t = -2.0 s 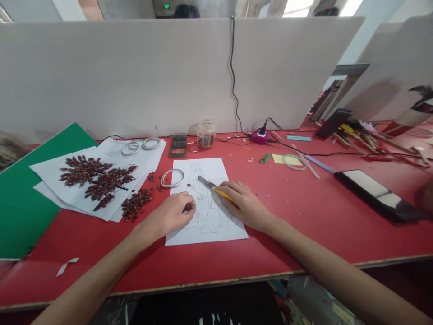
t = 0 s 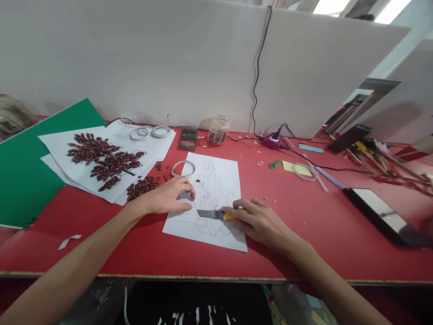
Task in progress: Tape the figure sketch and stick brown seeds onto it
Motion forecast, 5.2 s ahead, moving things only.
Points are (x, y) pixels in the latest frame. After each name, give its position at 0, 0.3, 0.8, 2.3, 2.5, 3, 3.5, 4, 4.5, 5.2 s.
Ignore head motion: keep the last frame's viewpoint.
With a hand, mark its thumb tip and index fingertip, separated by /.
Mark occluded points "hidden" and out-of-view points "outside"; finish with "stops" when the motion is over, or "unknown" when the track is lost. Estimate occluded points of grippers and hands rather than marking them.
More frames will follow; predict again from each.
left hand: (191, 206)/(192, 202) (193, 205)/(192, 202) (194, 205)/(192, 202) (194, 206)/(193, 202) (194, 206)/(193, 202) (194, 206)/(193, 202) (196, 207)/(195, 207) (194, 207)/(197, 207) (194, 207)/(195, 211) (192, 206)/(192, 209)
right hand: (235, 218)/(223, 210) (235, 219)/(223, 212) (234, 218)/(223, 212) (234, 218)/(223, 212) (233, 218)/(223, 211) (232, 209)/(223, 210) (229, 205)/(236, 217) stops

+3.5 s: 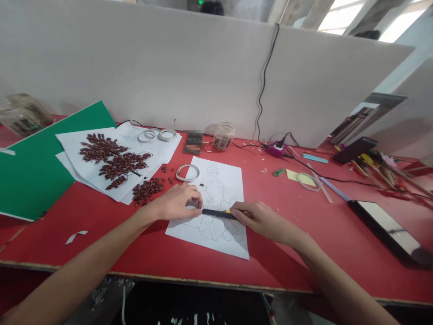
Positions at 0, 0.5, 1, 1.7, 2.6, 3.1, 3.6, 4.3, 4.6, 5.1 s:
yellow and black utility knife: (228, 214) (228, 215) (229, 215) (228, 216) (229, 216) (230, 196) (221, 193) (224, 189) (228, 185) (229, 185)
single brown seed: (202, 185) (202, 185) (202, 185) (202, 185) (202, 185) (202, 185) (202, 185) (202, 185) (201, 191) (200, 203)
left hand: (200, 211)/(199, 210) (198, 210)/(201, 211) (198, 210)/(199, 214) (196, 209)/(195, 212) (195, 209)/(195, 213) (187, 201)/(185, 204) unknown
right hand: (233, 211)/(239, 223) (233, 211)/(238, 222) (233, 211)/(238, 222) (233, 212)/(236, 222) (233, 212)/(235, 223) (237, 203)/(230, 196) (233, 198)/(224, 190) (236, 193)/(228, 187) (238, 190)/(231, 183) (239, 189)/(232, 184)

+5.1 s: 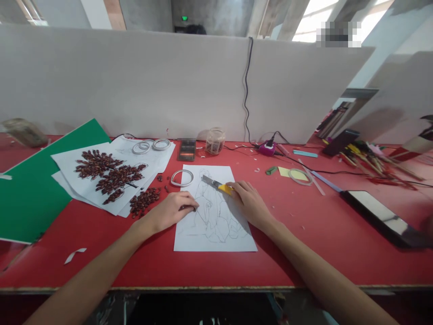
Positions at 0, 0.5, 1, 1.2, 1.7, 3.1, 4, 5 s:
yellow and black utility knife: (223, 188) (223, 188) (223, 188) (223, 188) (222, 187) (223, 188) (223, 188) (226, 241)
left hand: (193, 206)/(200, 210) (194, 209)/(197, 213) (195, 210)/(202, 210) (195, 210)/(201, 213) (189, 209)/(194, 207) (199, 219)/(199, 224) (193, 217)/(194, 222) (185, 249)/(196, 237)
right hand: (233, 191)/(226, 186) (233, 191)/(226, 187) (233, 192)/(226, 187) (233, 192)/(226, 187) (233, 192)/(225, 187) (233, 192)/(225, 187) (233, 192)/(226, 186) (243, 247)/(225, 236)

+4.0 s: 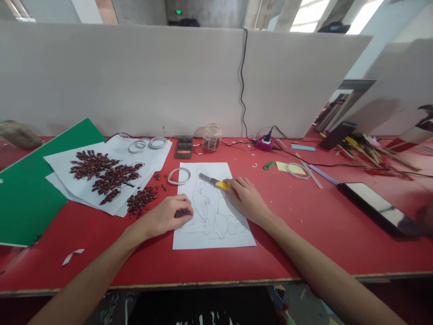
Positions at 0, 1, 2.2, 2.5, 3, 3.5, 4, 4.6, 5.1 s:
yellow and black utility knife: (221, 184) (224, 236) (226, 232) (227, 233) (227, 233) (234, 230) (233, 208) (231, 210) (232, 214)
left hand: (190, 214)/(192, 219) (184, 246)/(194, 234) (182, 243)/(193, 236) (182, 243)/(193, 235) (182, 242)/(193, 235) (197, 221)/(196, 227) (198, 221)/(196, 227) (187, 231)/(201, 229) (180, 237)/(197, 233)
right hand: (231, 188)/(224, 183) (241, 243)/(223, 232) (239, 233)/(223, 230) (239, 232)/(226, 228) (238, 230)/(228, 233) (246, 224)/(255, 243) (243, 209)/(240, 220) (241, 211)/(237, 220) (247, 223)/(236, 218)

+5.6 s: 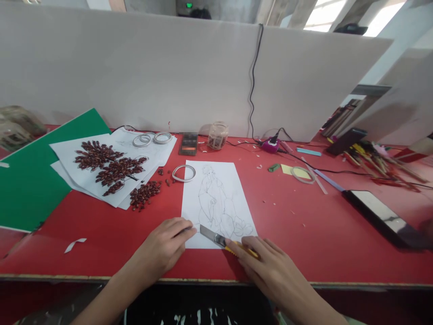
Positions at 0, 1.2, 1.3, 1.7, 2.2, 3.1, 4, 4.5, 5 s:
yellow and black utility knife: (228, 244) (228, 244) (228, 244) (228, 242) (229, 239) (243, 200) (228, 206) (227, 205) (237, 201)
left hand: (182, 237)/(198, 230) (181, 236)/(198, 231) (181, 236)/(199, 231) (181, 236)/(199, 231) (181, 236)/(198, 231) (201, 219)/(199, 224) (204, 217)/(199, 224) (191, 215)/(189, 222) (125, 244)/(135, 241)
right hand: (248, 256)/(227, 239) (248, 254)/(227, 239) (247, 253)/(227, 238) (245, 252)/(226, 237) (244, 249)/(229, 233) (255, 214)/(246, 206) (235, 215)/(228, 208) (235, 215)/(229, 207) (246, 214)/(238, 205)

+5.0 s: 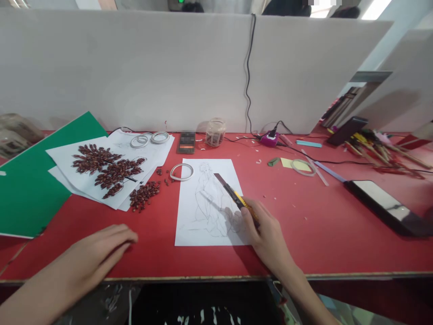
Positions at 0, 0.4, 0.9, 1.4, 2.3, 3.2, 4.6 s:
yellow and black utility knife: (237, 198) (240, 196) (234, 242) (231, 243) (233, 240) (238, 240) (240, 239)
left hand: (126, 245)/(136, 242) (178, 242)/(190, 232) (188, 244)/(200, 231) (192, 239)/(200, 232) (189, 237)/(200, 232) (192, 227)/(200, 230) (202, 217)/(200, 224)
right hand: (246, 210)/(238, 201) (245, 208)/(239, 194) (252, 254)/(233, 239) (249, 255)/(232, 239) (250, 250)/(232, 235) (251, 243)/(238, 246) (254, 244)/(243, 250)

